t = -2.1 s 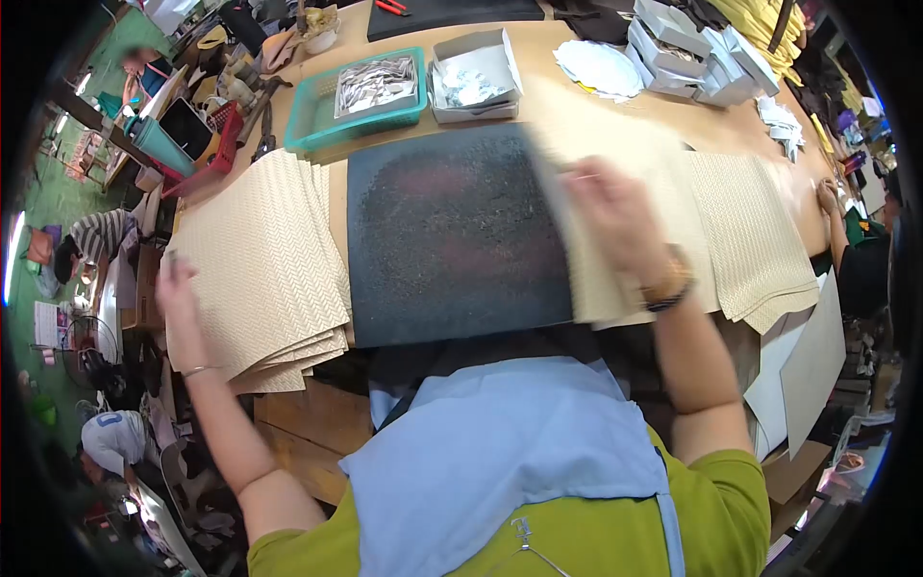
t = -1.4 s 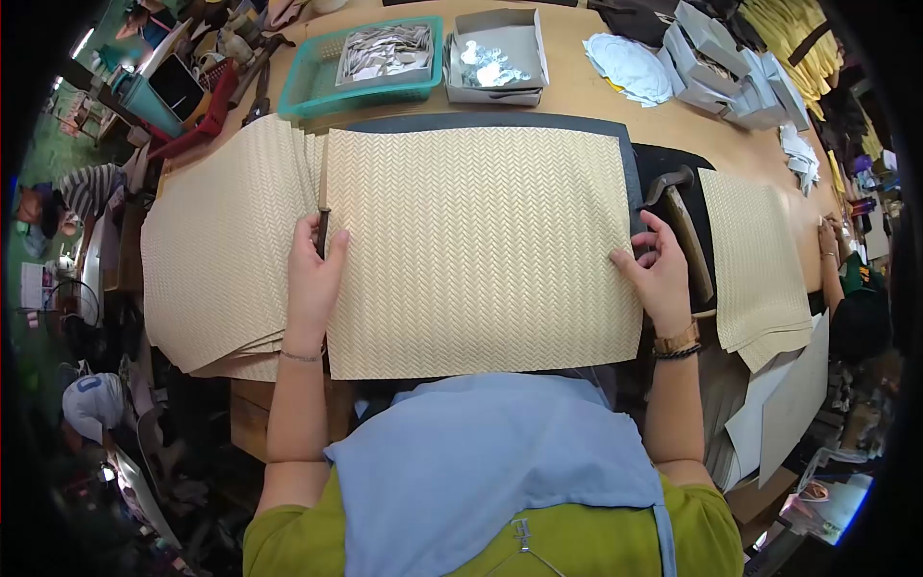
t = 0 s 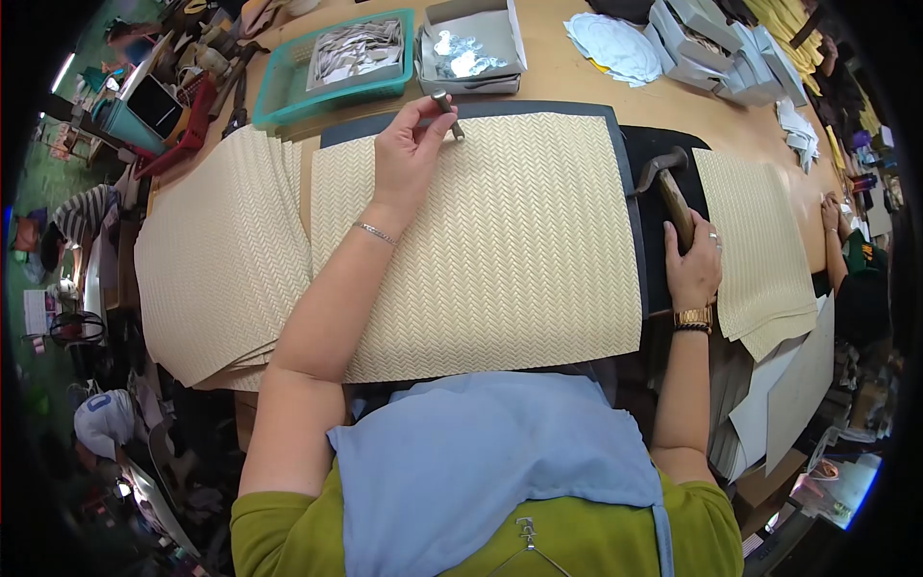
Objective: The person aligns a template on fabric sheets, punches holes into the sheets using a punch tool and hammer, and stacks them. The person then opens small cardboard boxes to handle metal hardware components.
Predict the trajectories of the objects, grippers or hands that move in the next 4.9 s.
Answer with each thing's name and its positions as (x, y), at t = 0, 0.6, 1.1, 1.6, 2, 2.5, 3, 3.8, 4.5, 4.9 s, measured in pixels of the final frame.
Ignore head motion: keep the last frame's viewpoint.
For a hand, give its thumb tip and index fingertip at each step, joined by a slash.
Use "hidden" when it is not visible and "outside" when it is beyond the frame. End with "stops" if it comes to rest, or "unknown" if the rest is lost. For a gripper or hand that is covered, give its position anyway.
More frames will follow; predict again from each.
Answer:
wooden-handled hammer: (674, 199) (642, 123) (587, 104) (679, 211) stops
metal punch tool: (450, 117) (459, 115) (444, 118) (304, 239) (143, 240) (217, 233) (303, 228) (276, 206) (427, 109) (430, 116)
cream woven fabric sheet: (479, 245) (479, 245) (479, 245) (475, 245) (360, 235) (214, 262) stops
cream woven fabric sheet: (759, 245) (759, 245) (759, 245) (759, 245) (770, 243) (601, 225) (459, 248) (461, 247) (471, 246) (471, 246)
left hand: (451, 118)/(447, 101) (464, 126)/(459, 109) (447, 114)/(444, 110) (327, 238)/(311, 242) (155, 241)/(157, 227) (145, 237)/(156, 232) (322, 231)/(311, 218) (295, 206)/(292, 197) (428, 110)/(425, 91) (431, 116)/(429, 95)
right hand: (672, 224)/(693, 212) (646, 171)/(646, 157) (597, 155)/(605, 136) (717, 240)/(732, 219) (745, 229)/(748, 222) (551, 202)/(526, 195) (613, 252)/(634, 215) (641, 259)/(659, 227) (654, 250)/(658, 243) unknown

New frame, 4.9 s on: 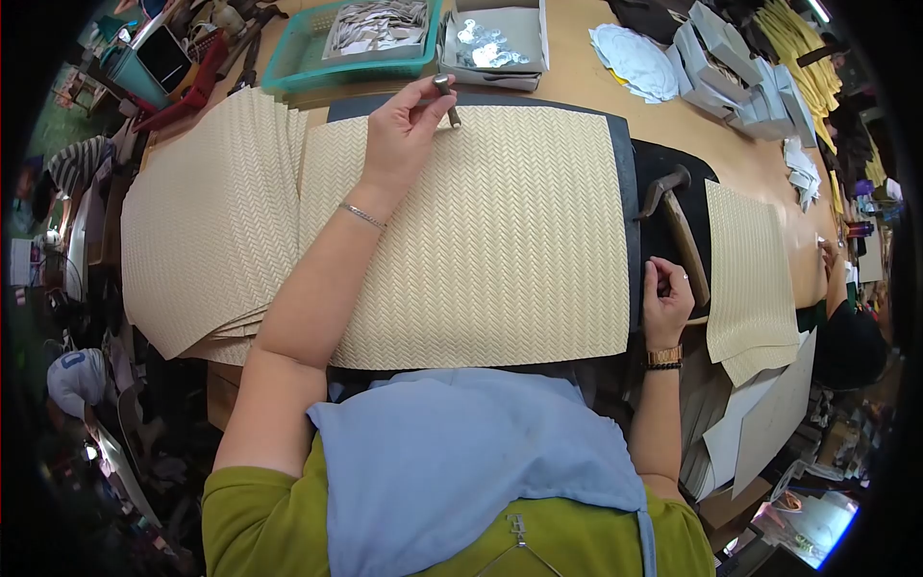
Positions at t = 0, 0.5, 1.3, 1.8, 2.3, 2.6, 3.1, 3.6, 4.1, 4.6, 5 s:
wooden-handled hammer: (679, 231) (679, 231) (610, 125) (579, 94) (632, 4) (545, 78) (679, 228) stops
metal punch tool: (447, 101) (455, 102) (455, 102) (458, 103) (462, 100) (458, 105) (289, 200) (172, 193) (231, 202) (297, 215) (296, 221)
cream woven fabric sheet: (469, 237) (469, 237) (469, 237) (469, 237) (469, 237) (469, 237) (468, 234) (365, 210) (195, 226) stops
cream woven fabric sheet: (751, 274) (751, 274) (751, 274) (751, 274) (751, 274) (751, 274) (751, 274) (763, 270) (554, 270) (436, 252) (448, 254)
left hand: (448, 101)/(449, 79) (457, 106)/(459, 84) (456, 101)/(457, 85) (459, 104)/(460, 88) (463, 107)/(462, 94) (460, 101)/(461, 95) (303, 198)/(289, 187) (179, 181)/(184, 176) (114, 186)/(118, 189) (317, 213)/(294, 193) (319, 219)/(292, 198)

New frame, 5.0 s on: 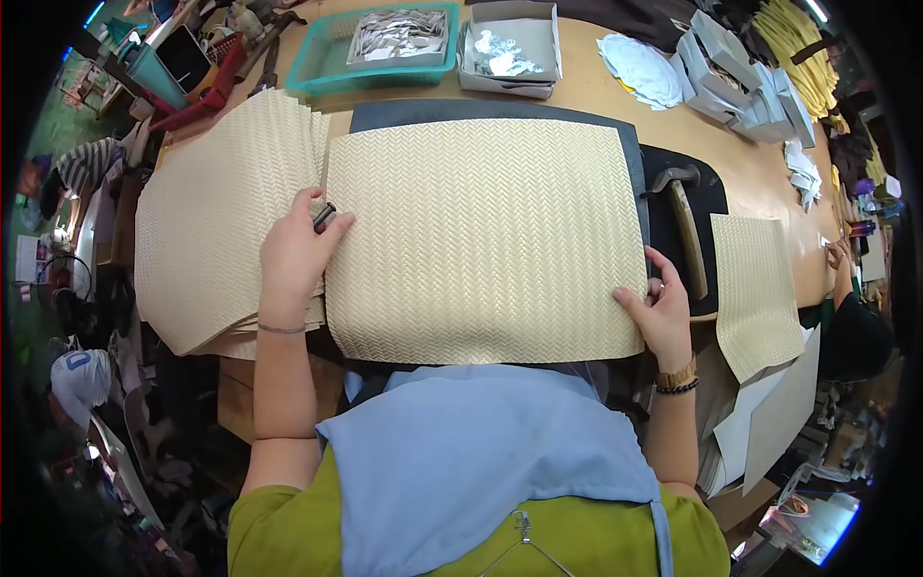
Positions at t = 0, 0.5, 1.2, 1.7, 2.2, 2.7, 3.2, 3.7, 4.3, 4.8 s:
metal punch tool: (323, 218) (322, 197) (317, 191) (318, 190) (328, 183) (329, 182) (334, 183) (333, 183) (326, 176) (333, 180)
cardboard template with handwriting: (782, 407) (782, 407) (782, 407) (782, 407) (782, 407) (782, 407) (786, 410) (793, 404) (789, 215) (493, 234)
cream woven fabric sheet: (485, 241) (495, 234) (494, 230) (493, 229) (506, 233) (492, 242) (487, 249) (485, 242) (478, 247) (328, 294)
left hand: (346, 217)/(318, 196) (343, 199)/(330, 180) (335, 189)/(332, 177) (333, 187)/(333, 179) (348, 180)/(341, 168) (353, 183)/(338, 158) (355, 185)/(341, 159) (353, 184)/(341, 156) (345, 177)/(335, 155) (350, 174)/(340, 162)
right hand: (621, 293)/(643, 252) (623, 290)/(643, 256) (621, 291)/(637, 257) (621, 292)/(637, 258) (641, 291)/(655, 259) (753, 423)/(767, 437) (765, 413)/(755, 436) (777, 441)/(773, 437) (832, 338)/(844, 318) (651, 226)/(656, 196)

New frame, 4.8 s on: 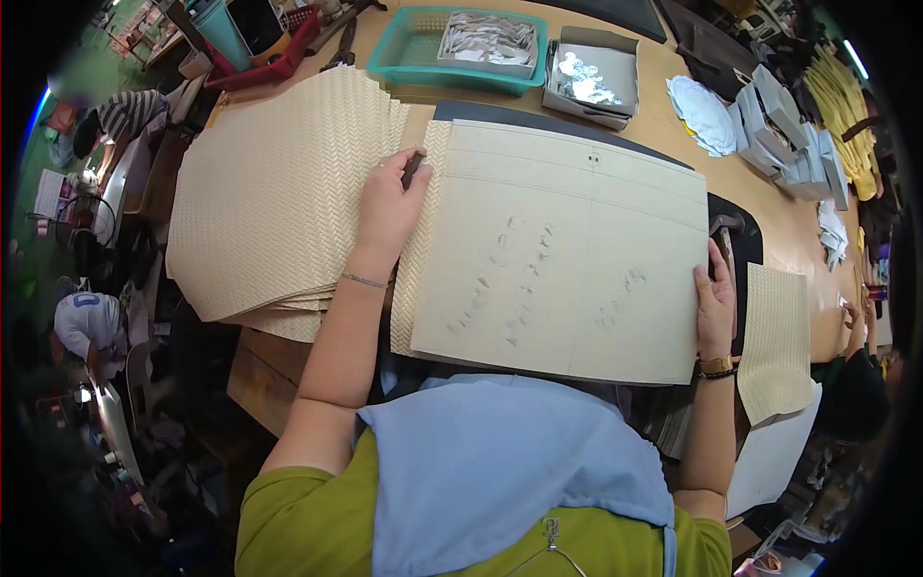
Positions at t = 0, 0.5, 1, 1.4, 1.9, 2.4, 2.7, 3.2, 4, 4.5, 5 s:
metal punch tool: (411, 170) (417, 171) (415, 174) (414, 175) (416, 173) (417, 173) (416, 174) (425, 160) (496, 122) (576, 109) (583, 135)
left hand: (430, 168)/(420, 154) (435, 171)/(426, 155) (434, 170)/(427, 155) (435, 171)/(428, 154) (434, 173)/(428, 157) (435, 172)/(429, 156) (433, 172)/(428, 156) (437, 172)/(428, 149) (501, 166)/(498, 118) (582, 115)/(583, 100) (587, 135)/(587, 116)
right hand: (701, 267)/(707, 240) (682, 268)/(685, 246) (656, 233)/(679, 204) (654, 228)/(679, 199) (656, 227)/(677, 195) (656, 228)/(677, 195) (657, 228)/(680, 198) (667, 202)/(677, 194) (667, 201)/(677, 182) (658, 205)/(674, 190) (658, 206)/(674, 189)

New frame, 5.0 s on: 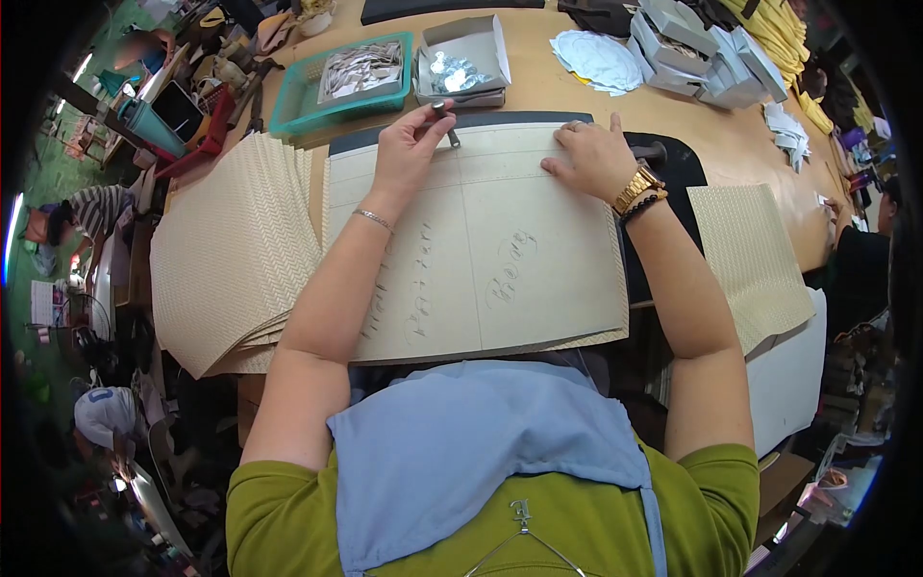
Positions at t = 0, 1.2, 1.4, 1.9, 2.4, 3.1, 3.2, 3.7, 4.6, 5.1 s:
wooden-handled hammer: (652, 151) (576, 72) (483, 86) (560, 77) (664, 201) stops
metal punch tool: (447, 124) (452, 125) (451, 130) (449, 126) (323, 180) (336, 255) (314, 249) (318, 233) hidden hidden
cardboard template with handwriting: (476, 242) (475, 243) (475, 243) (475, 243) (468, 242) (467, 242) (464, 245) (758, 150) (795, 363) (793, 359)
cream woven fabric sheet: (594, 339) (594, 339) (594, 339) (594, 339) (594, 339) (594, 339) (594, 339) (594, 339) (292, 238) (230, 252)
left hand: (448, 123)/(447, 106) (458, 131)/(457, 119) (458, 129)/(458, 119) (455, 127)/(453, 127) (342, 177)/(337, 179) (349, 259)/(331, 234) (337, 251)/(323, 228) (342, 232)/(320, 208) (128, 251)/(130, 243) (119, 282)/(113, 284)
right hand: (549, 162)/(567, 140) (578, 119)/(586, 112) (503, 117)/(517, 105) (560, 118)/(572, 103) (603, 248)/(616, 213) (591, 244)/(606, 207) (599, 236)/(600, 210) (824, 263)/(822, 254) (805, 378)/(824, 382) (720, 248)/(725, 248)

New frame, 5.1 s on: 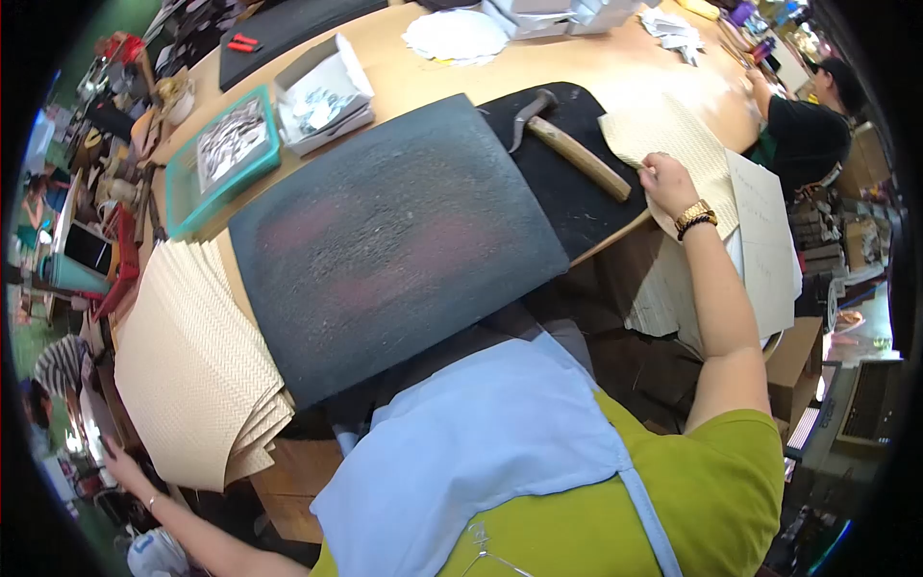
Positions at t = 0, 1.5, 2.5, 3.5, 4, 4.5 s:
wooden-handled hammer: (567, 147) (567, 147) (558, 142) (549, 103) (337, 72) (433, 95)
metal punch tool: hidden (245, 325) (316, 151) (329, 151) stops
cream woven fabric sheet: (671, 156) (364, 260) (396, 255) stops
left hand: (106, 436)/(103, 440) (262, 320)/(254, 312) (319, 154)/(310, 140) (334, 154)/(322, 142) (333, 152)/(322, 142) (325, 154)/(318, 152)
right hand: (642, 169)/(647, 167) (538, 238)/(543, 199) (562, 175)/(579, 144) (557, 133)/(560, 121) (378, 109)/(389, 85) (457, 135)/(466, 114)

